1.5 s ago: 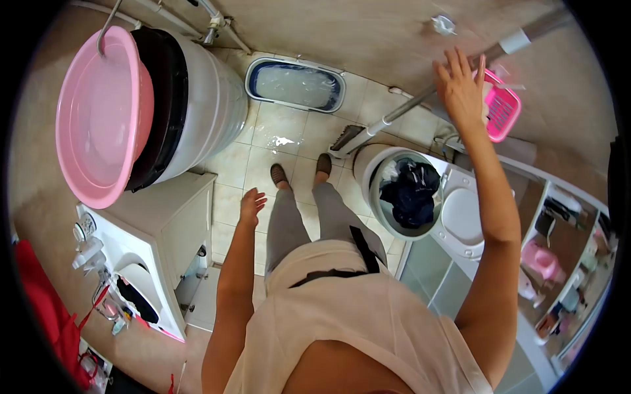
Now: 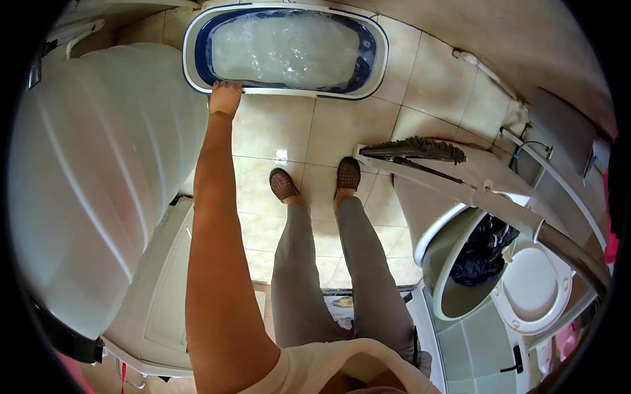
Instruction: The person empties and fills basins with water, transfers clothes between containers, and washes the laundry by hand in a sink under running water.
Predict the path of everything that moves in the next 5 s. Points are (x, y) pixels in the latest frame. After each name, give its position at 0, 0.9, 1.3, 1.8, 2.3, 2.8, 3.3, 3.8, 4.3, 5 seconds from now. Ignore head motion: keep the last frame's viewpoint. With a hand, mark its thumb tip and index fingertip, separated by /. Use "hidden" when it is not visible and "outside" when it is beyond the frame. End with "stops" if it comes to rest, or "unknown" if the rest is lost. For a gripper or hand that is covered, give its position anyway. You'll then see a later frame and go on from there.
flat mop with metal and white handle: (513, 215) (516, 210) (523, 218) (553, 283) (566, 292) (566, 287) (568, 289) (555, 280) (555, 315) (533, 319)
blue and white oblong mop bucket: (286, 51) (308, 80) (303, 87) (263, 105) (235, 120) (254, 110) (282, 97) (279, 82) (304, 110) (304, 110)
left hand: (234, 90)/(234, 86) (275, 134)/(270, 130) (274, 132)/(267, 113) (314, 91)/(320, 73) (327, 131)/(323, 125) (339, 186)/(339, 172) (289, 179)/(286, 171) (237, 127)/(233, 120) (275, 228)/(271, 218) (235, 326)/(229, 313)

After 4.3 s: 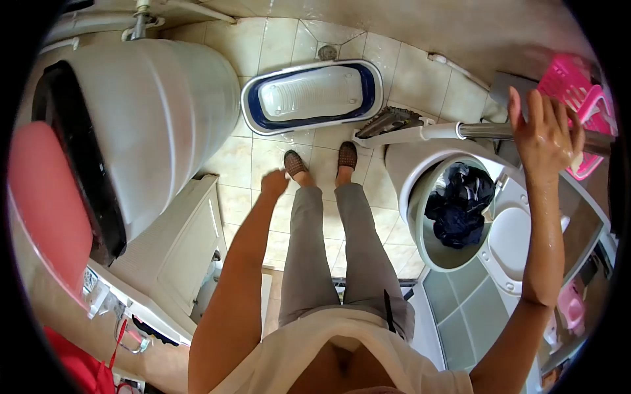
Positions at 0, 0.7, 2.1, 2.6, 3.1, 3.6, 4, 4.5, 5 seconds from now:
flat mop with metal and white handle: (454, 130) (467, 149) (360, 287) (376, 284) (363, 286) (379, 288) (380, 283) (379, 277) (418, 313)
left hand: (288, 179)/(286, 173) (249, 251)/(245, 241) (352, 280)/(348, 273) (354, 251)/(354, 243) (339, 249)/(342, 243) (355, 280)/(361, 285) (374, 304)/(382, 306) (411, 339)/(413, 335) (445, 382)/(447, 373)
right hand: (515, 86)/(535, 105) (538, 177)/(545, 170) outside outside outside (406, 387)/(415, 386) (396, 377)/(405, 375) (396, 375)/(408, 372) outside

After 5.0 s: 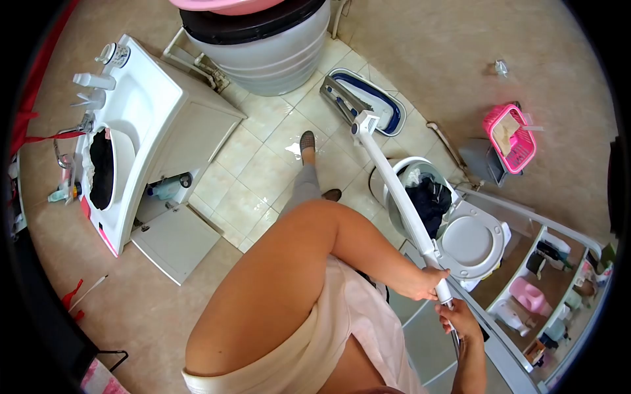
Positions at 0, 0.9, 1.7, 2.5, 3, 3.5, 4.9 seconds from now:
flat mop with metal and white handle: (409, 217) (428, 168) (431, 58) (430, 50) stops
large pink basin: (227, 5) (227, 5) (227, 5) (227, 5) outside outside (348, 143)
left hand: (450, 270)/(444, 279) (437, 168)/(436, 178) (247, 114)/(248, 117) (178, 41)/(183, 45) outside outside (304, 92)/(300, 95)
right hand: (437, 310)/(441, 310) (455, 202)/(458, 203) (497, 27)/(494, 17) outside outside outside (409, 171)/(406, 181)

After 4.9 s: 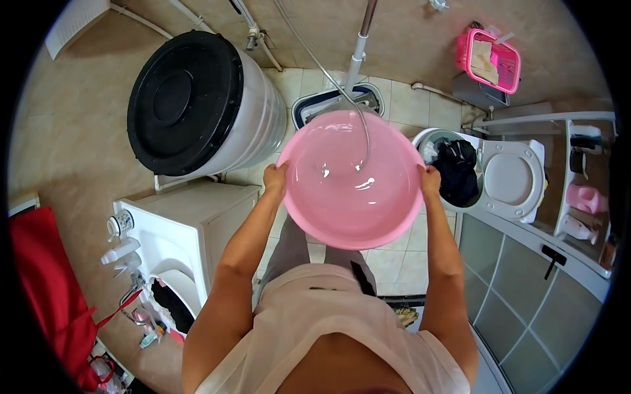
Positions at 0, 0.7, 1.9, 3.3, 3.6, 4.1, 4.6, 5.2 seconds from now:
large pink basin: (352, 179) (356, 178) (384, 120) (157, 109) (151, 110) (153, 96) stops
flexible metal shower hose: (330, 79) (330, 79) (330, 79) (330, 79) (330, 79) (330, 79) (330, 79) outside
left hand: (287, 163)/(286, 165) (297, 163)/(299, 169) (352, 177)/(354, 179) (119, 175)/(111, 174) (126, 174)/(116, 172) (116, 159)/(113, 160) (137, 202)/(136, 202) (201, 157)/(204, 155)
right hand: (418, 167)/(421, 175) (417, 164)/(419, 170) (378, 110)/(390, 112) (200, 113)/(205, 118) (186, 118)/(194, 124) (275, 69)/(282, 66) outside (343, 71)/(346, 73)

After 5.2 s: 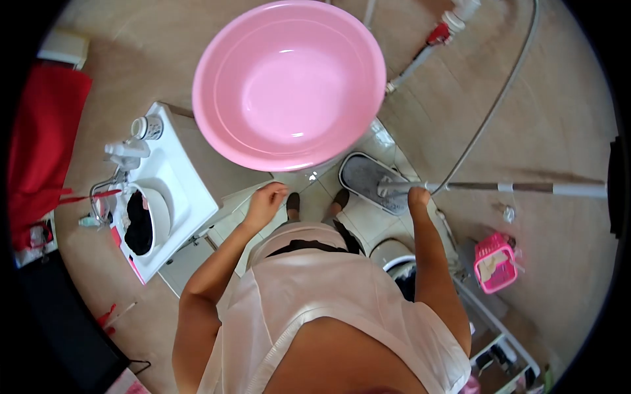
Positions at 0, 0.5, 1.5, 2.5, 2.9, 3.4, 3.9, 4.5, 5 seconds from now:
large pink basin: (289, 87) (289, 87) (289, 87) (289, 87) (289, 87) (289, 87) (272, 88) (278, 86) (295, 78)
flexible metal shower hose: (454, 172) (448, 188) (378, 132) (359, 150) (356, 148) (356, 141) (302, 175) (327, 124) (351, 204)
left hand: (283, 192)/(285, 189) (401, 138)/(404, 156) (351, 23)/(378, 26) (329, 119)/(335, 125) (292, 113)/(304, 112) (248, 91)/(254, 89) (227, 103)/(225, 92) (213, 99)/(212, 92) (231, 65)/(229, 62)
right hand: (413, 193)/(413, 195) (420, 202)/(420, 200) (499, 54)/(511, 39) (333, 81)/(329, 84) (334, 83)/(329, 82) (283, 131)/(280, 115) (247, 57)/(247, 39) (306, 124)/(305, 104) (372, 142)/(372, 125)

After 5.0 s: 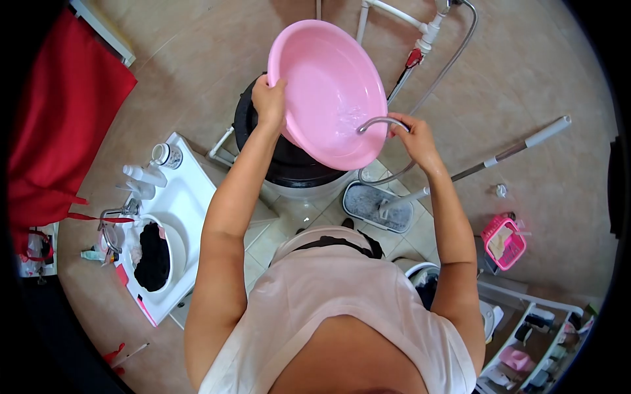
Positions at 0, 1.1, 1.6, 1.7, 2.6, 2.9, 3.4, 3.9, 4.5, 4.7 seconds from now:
large pink basin: (327, 95) (355, 67) (315, 106) (314, 108) stops
flexible metal shower hose: (385, 179) (415, 165) (406, 135) (390, 131) (304, 177) (296, 175) (324, 150) (319, 130) (374, 120) (388, 140)
left hand: (284, 80)/(281, 79) (366, 47)/(359, 33) (253, 121)/(254, 125) (251, 127)/(254, 133) (277, 104)/(270, 95) (275, 87)/(278, 87) (275, 49)/(276, 54) (262, 106)/(267, 97) (315, 140)/(310, 128) (338, 143)/(336, 131)
right hand: (393, 126)/(389, 117) (449, 100)/(448, 90) (402, 8)/(392, 7) outside (292, 55)/(293, 55) (298, 159)/(291, 147) (332, 163)/(328, 155) (322, 126)/(319, 126) (355, 140)/(349, 131) (401, 156)/(399, 146)

